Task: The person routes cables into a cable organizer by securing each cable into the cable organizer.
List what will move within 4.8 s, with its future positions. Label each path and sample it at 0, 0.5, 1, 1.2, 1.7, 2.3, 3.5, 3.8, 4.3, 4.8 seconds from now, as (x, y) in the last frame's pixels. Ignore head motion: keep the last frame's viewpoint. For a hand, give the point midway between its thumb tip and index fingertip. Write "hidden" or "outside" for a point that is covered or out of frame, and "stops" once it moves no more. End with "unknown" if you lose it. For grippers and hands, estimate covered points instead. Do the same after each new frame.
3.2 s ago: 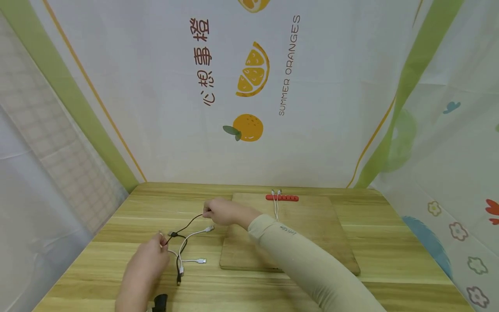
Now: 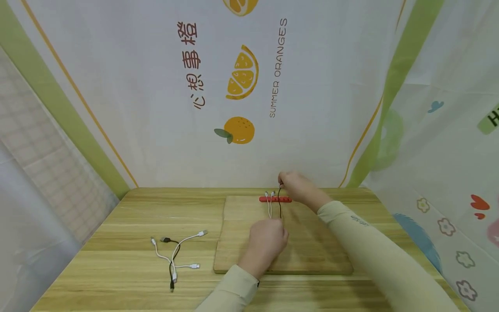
left hand: (276, 235) (277, 234) (278, 232) (279, 231) (279, 228) (280, 232) (280, 232) (281, 233) (274, 233) (244, 230)
right hand: (276, 186) (274, 192) (272, 193) (272, 193) (273, 194) (273, 194) (270, 193) (274, 192) (272, 190) (248, 196)

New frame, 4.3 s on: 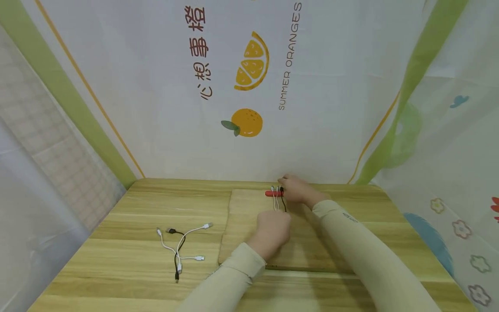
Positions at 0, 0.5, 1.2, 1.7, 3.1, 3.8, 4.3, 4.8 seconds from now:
short white USB cable: (180, 240) (180, 240) (180, 240) (180, 240) (188, 222) (237, 204) (273, 196) (292, 199)
left hand: (280, 230) (249, 226) (182, 244) (175, 258) (169, 241) (219, 236) (263, 229) (295, 231)
right hand: (279, 186) (254, 191) (218, 216) (204, 226) (213, 208) (247, 185) (275, 173) (287, 178)

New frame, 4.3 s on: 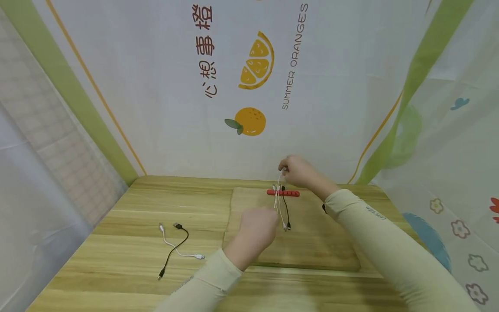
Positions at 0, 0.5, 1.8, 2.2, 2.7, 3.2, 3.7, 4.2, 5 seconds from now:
short white USB cable: (277, 194) (294, 198) (288, 199) (287, 202) (287, 201) (293, 209) stops
left hand: (266, 227) (297, 230) (298, 220) (297, 226) (296, 226) (280, 228) (251, 216) (229, 233) (237, 239)
right hand: (277, 172) (289, 177) (286, 184) (286, 186) (284, 185) (286, 191) (290, 214) (269, 244) (290, 246)

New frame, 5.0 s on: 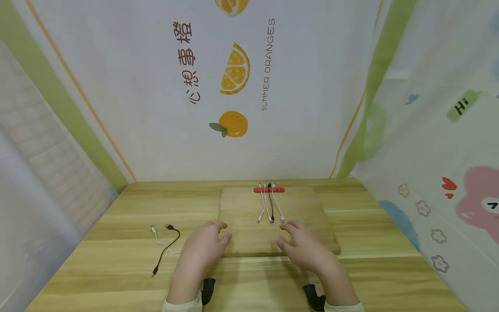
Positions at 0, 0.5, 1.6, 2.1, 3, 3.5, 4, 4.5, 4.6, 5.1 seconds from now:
short black USB cable: (166, 247) (166, 247) (167, 246) (167, 247) (163, 231) (195, 218) (229, 218) (260, 224) (263, 223) (275, 225)
left hand: (224, 232) (228, 232) (159, 256) (156, 258) (151, 238) (185, 224) (219, 230) (251, 243) (258, 245) (271, 254)
right hand: (273, 234) (274, 236) (230, 248) (230, 252) (220, 255) (209, 240) (236, 206) (256, 199) (257, 201) (270, 198)

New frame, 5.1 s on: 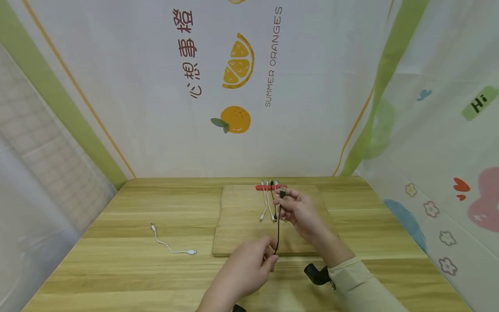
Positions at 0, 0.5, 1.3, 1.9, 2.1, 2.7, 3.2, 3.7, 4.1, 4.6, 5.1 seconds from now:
short black USB cable: (278, 225) (288, 213) (291, 193) (289, 189) (287, 189) (279, 192) (279, 193) (278, 194) (278, 195) (278, 195) (282, 200)
left hand: (276, 257) (286, 249) (297, 220) (290, 214) (288, 216) (283, 214) (281, 214) (279, 214) (278, 215) (278, 218) (275, 217)
right hand: (274, 197) (284, 184) (279, 174) (282, 175) (280, 177) (273, 179) (274, 181) (276, 183) (276, 183) (277, 180) (278, 179)

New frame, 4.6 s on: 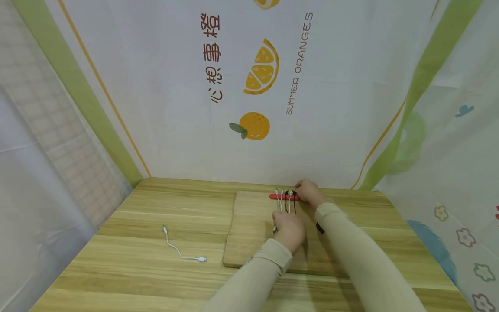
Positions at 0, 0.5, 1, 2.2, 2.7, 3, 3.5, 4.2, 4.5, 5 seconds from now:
short white USB cable: (179, 251) (179, 251) (179, 251) (179, 251) (179, 251) (179, 251) (179, 251) (179, 251) (177, 250) (167, 253)
left hand: (293, 229) (290, 228) (273, 212) (251, 233) (240, 239) (236, 240) (218, 248) (200, 260) (199, 265) (205, 254)
right hand: (293, 189) (295, 189) (296, 188) (316, 229) (313, 236) (310, 238) (306, 242) (261, 250) (248, 258) (240, 266)

